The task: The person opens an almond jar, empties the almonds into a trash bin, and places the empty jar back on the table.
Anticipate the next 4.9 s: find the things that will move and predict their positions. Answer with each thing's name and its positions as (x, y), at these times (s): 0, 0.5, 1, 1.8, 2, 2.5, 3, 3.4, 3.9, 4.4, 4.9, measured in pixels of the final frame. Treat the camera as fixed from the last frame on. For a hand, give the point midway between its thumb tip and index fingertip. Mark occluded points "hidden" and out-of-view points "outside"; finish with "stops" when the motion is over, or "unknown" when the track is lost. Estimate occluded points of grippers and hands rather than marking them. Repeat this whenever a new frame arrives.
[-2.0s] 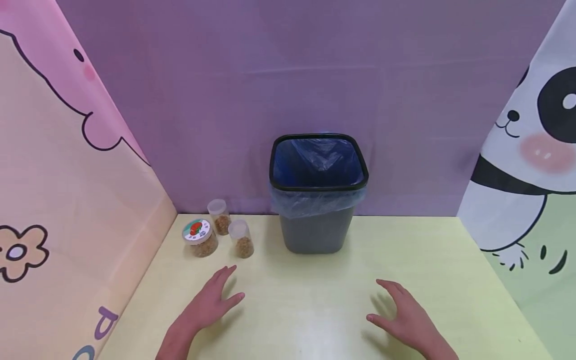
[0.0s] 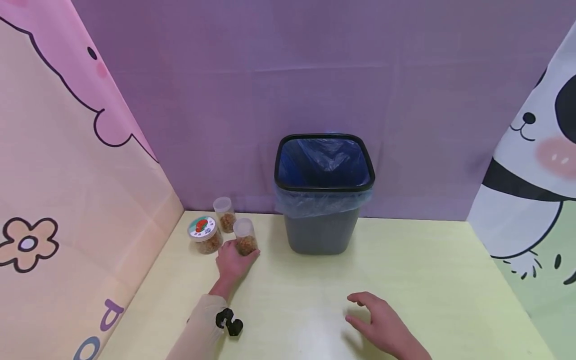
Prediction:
tall clear almond jar: (246, 238) (247, 236) (257, 231) (259, 242) (263, 246) (280, 258) (298, 267) (306, 275) (312, 277) (315, 275) (317, 274)
translucent white jar lid: (243, 226) (245, 224) (256, 217) (264, 228) (270, 233) (291, 246) (314, 258) (324, 269) (332, 273) (336, 271) (340, 271)
left hand: (242, 243) (244, 242) (253, 236) (253, 247) (256, 250) (271, 263) (285, 269) (293, 277) (297, 278) (299, 275) (300, 275)
right hand: (337, 304) (342, 301) (364, 293) (376, 289) (378, 282) (377, 265) (361, 262) (348, 265) (334, 270) (330, 270) (328, 274)

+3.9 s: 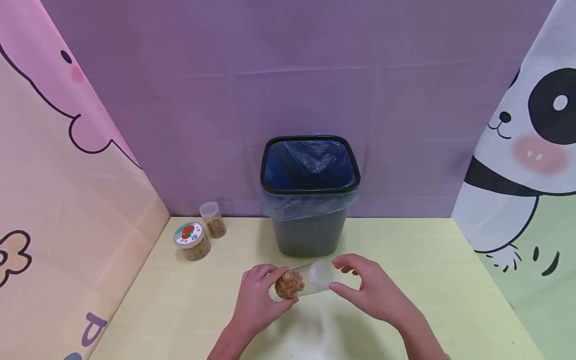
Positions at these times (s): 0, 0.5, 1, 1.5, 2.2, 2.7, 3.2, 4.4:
translucent white jar lid: (321, 275) (325, 273) (329, 273) (329, 275) (331, 280) stops

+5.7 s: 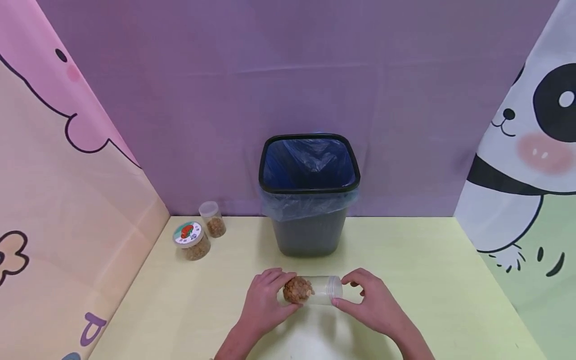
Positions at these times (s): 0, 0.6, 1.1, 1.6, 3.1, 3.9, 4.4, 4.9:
right hand: (327, 290) (326, 290) (329, 291) (327, 294) (327, 294) (325, 301) stops

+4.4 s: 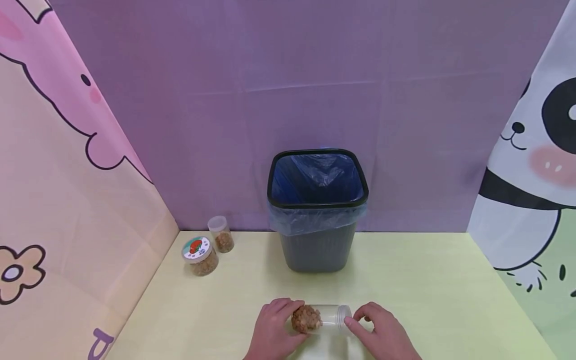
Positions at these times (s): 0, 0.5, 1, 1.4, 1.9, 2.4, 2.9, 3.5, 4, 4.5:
translucent white jar lid: (344, 317) (345, 317) (346, 319) (344, 317) (345, 316) (346, 318) (358, 309) (373, 304) (383, 297) (399, 283)
right hand: (339, 316) (335, 319) (337, 316) (336, 308) (334, 313) (335, 315) (344, 303) (362, 299) (373, 292) (388, 281)

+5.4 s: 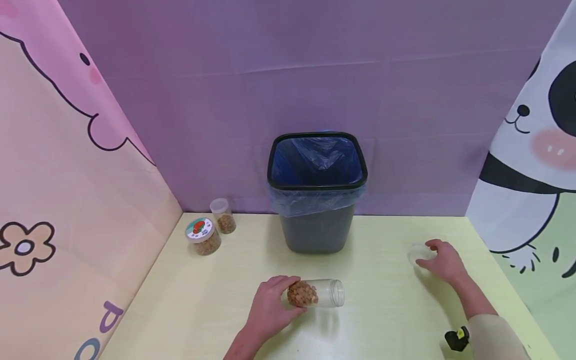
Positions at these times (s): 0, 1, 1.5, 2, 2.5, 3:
tall clear almond jar: (316, 293) (314, 294) (314, 294) (312, 292) (310, 289) (304, 283)
left hand: (296, 291) (295, 292) (293, 291) (291, 288) (291, 286) (284, 279)
right hand: (410, 251) (412, 253) (412, 248) (407, 218) (384, 179) (363, 153)

